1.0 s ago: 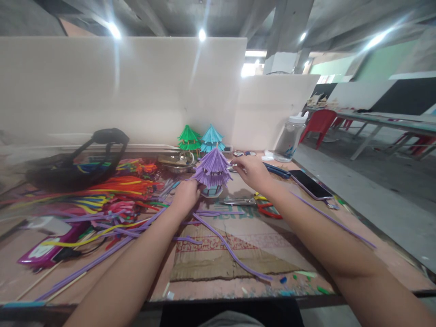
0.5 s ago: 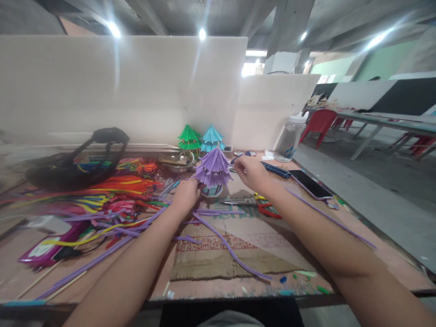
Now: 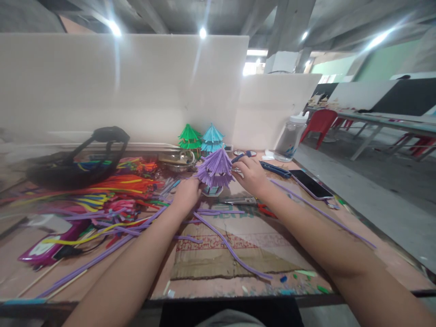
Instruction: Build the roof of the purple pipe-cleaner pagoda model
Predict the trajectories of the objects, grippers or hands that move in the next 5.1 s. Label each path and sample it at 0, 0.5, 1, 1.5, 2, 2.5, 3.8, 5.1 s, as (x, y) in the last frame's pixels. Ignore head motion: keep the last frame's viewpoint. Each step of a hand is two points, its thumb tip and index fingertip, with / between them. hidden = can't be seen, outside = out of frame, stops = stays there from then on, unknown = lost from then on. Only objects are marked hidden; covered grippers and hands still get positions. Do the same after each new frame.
right hand: (231, 171)/(232, 169) (233, 169)/(233, 169) (238, 177)/(240, 182) (234, 192)/(235, 194) (238, 196)/(239, 200) (237, 197)/(238, 201) (224, 189)/(220, 184) (224, 176)/(226, 177)

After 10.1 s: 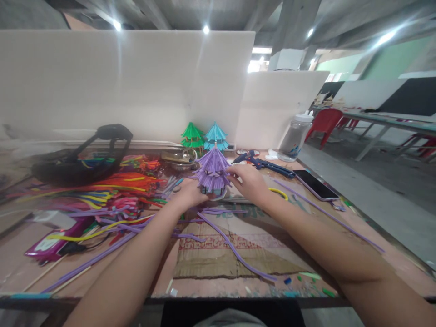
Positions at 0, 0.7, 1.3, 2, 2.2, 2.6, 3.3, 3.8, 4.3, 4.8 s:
scissors with red and yellow handles: (264, 201) (264, 201) (264, 201) (264, 201) (264, 201) (264, 201) (264, 201) (262, 202) (275, 185) (260, 152)
right hand: (228, 176)/(226, 173) (231, 175)/(226, 174) (231, 174)/(226, 172) (229, 176)/(225, 175) (232, 173)/(228, 171) (240, 165)/(235, 163) (233, 176)/(229, 173) (275, 207)/(258, 196) (267, 189)/(261, 178) (253, 157)/(256, 149)

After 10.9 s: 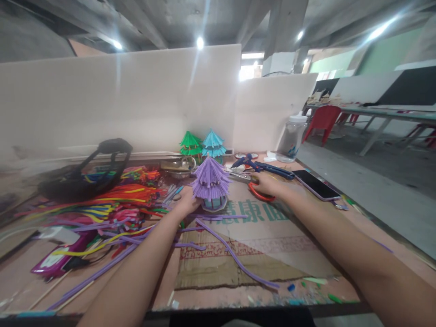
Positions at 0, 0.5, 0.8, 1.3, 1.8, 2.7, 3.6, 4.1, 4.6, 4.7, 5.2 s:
left hand: (206, 195)/(208, 194) (206, 209)/(207, 195) (216, 203)/(214, 190) (220, 201)/(218, 192) (219, 203)/(216, 196) (218, 201)/(215, 193) (214, 194)/(209, 179) unknown
right hand: (249, 186)/(248, 175) (250, 186)/(248, 180) (237, 173)/(237, 174) (223, 179)/(222, 174) (225, 176)/(223, 176) (238, 162)/(240, 169) (251, 176)/(243, 171) (246, 175)/(246, 175) (251, 176)/(249, 177) (253, 176)/(251, 177) (257, 161)/(252, 160)

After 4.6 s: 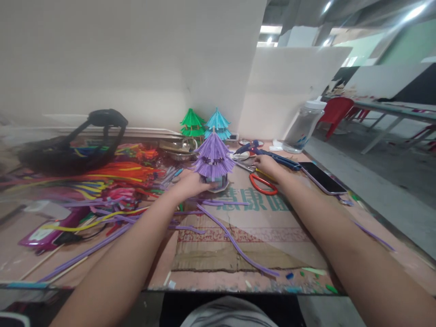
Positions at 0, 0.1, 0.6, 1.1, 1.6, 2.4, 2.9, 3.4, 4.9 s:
purple pipe-cleaner pagoda: (215, 161) (215, 162) (219, 163) stops
right hand: (255, 164)/(253, 165) (257, 164)/(255, 165) (266, 148)/(260, 147) (245, 179)/(241, 177) stops

